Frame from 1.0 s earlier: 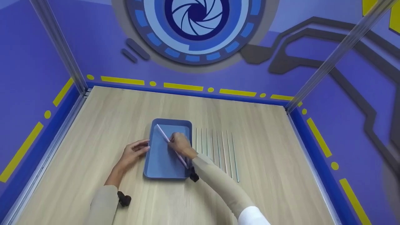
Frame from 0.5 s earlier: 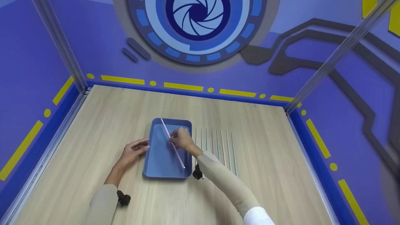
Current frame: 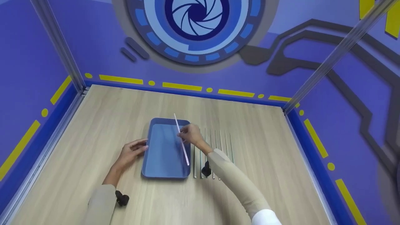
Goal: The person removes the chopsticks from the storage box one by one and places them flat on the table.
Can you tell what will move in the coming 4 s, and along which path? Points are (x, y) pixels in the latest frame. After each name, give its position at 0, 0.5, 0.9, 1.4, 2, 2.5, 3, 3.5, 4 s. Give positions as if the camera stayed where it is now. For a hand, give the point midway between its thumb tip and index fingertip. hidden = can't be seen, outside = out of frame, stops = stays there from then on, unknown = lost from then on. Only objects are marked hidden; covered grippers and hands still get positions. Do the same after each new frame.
pink metallic chopstick: (181, 139) (194, 137) (202, 137) (213, 138) (224, 141) (234, 145) (241, 151) (240, 155) (240, 156)
right hand: (180, 136) (194, 135) (202, 135) (214, 135) (225, 138) (235, 142) (243, 148) (241, 152) (240, 152)

